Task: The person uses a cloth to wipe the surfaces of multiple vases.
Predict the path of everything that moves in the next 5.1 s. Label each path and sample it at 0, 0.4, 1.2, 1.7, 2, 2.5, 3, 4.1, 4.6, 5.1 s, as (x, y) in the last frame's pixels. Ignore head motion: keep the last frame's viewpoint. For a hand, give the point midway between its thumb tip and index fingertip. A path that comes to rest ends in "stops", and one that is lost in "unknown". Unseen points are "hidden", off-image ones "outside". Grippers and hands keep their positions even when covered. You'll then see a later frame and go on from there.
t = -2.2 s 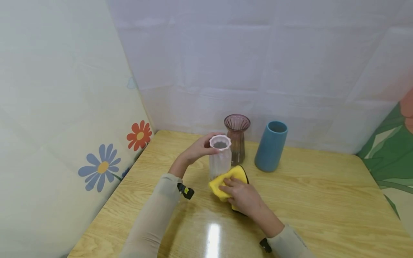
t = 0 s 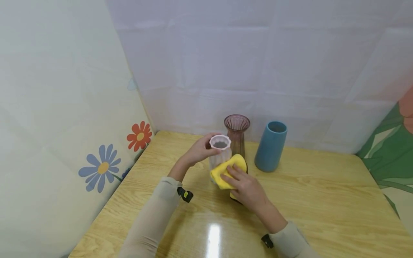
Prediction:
yellow cloth: (228, 171) (228, 175) (230, 183) (231, 162) (229, 161) (228, 165) (227, 169) (227, 172) (229, 175) (228, 179)
right hand: (219, 182) (218, 187) (225, 183) (227, 167) (221, 172) (219, 177) (219, 180) (218, 184) (219, 186) (220, 189)

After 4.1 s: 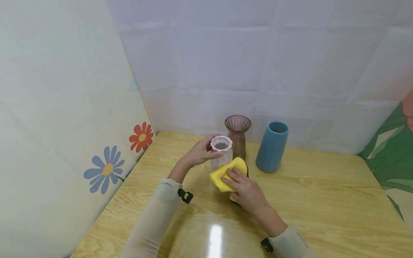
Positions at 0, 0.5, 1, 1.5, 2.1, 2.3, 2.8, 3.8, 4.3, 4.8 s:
yellow cloth: (228, 173) (229, 176) (229, 179) (231, 181) (227, 161) (227, 160) (227, 162) (227, 169) (226, 172) (226, 176)
right hand: (219, 185) (220, 187) (221, 189) (228, 183) (224, 167) (220, 169) (218, 173) (219, 180) (219, 183) (218, 186)

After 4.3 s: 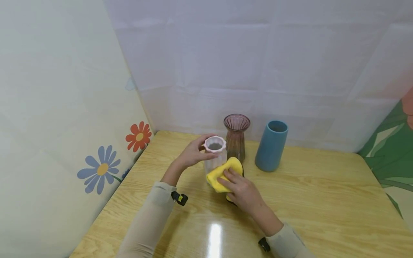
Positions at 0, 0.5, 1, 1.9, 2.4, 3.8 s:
yellow cloth: (224, 173) (224, 177) (224, 179) (233, 182) (244, 182) (264, 180)
white ribbed vase: (215, 161) (214, 161) (212, 160) (210, 157) (208, 155) (202, 145)
left hand: (210, 146) (209, 145) (207, 143) (204, 140) (203, 137) (194, 126)
right hand: (217, 185) (216, 187) (219, 187) (229, 184) (240, 182) (261, 178)

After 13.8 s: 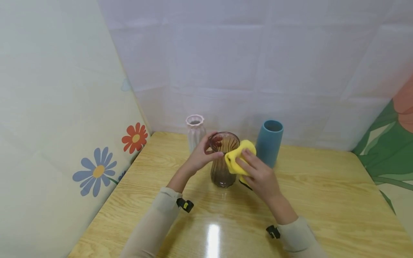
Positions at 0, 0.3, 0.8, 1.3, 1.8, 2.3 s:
yellow cloth: (239, 158) (236, 161) (232, 168) (230, 175) (225, 186) (225, 191)
right hand: (231, 165) (227, 170) (224, 176) (218, 184) (210, 195) (208, 198)

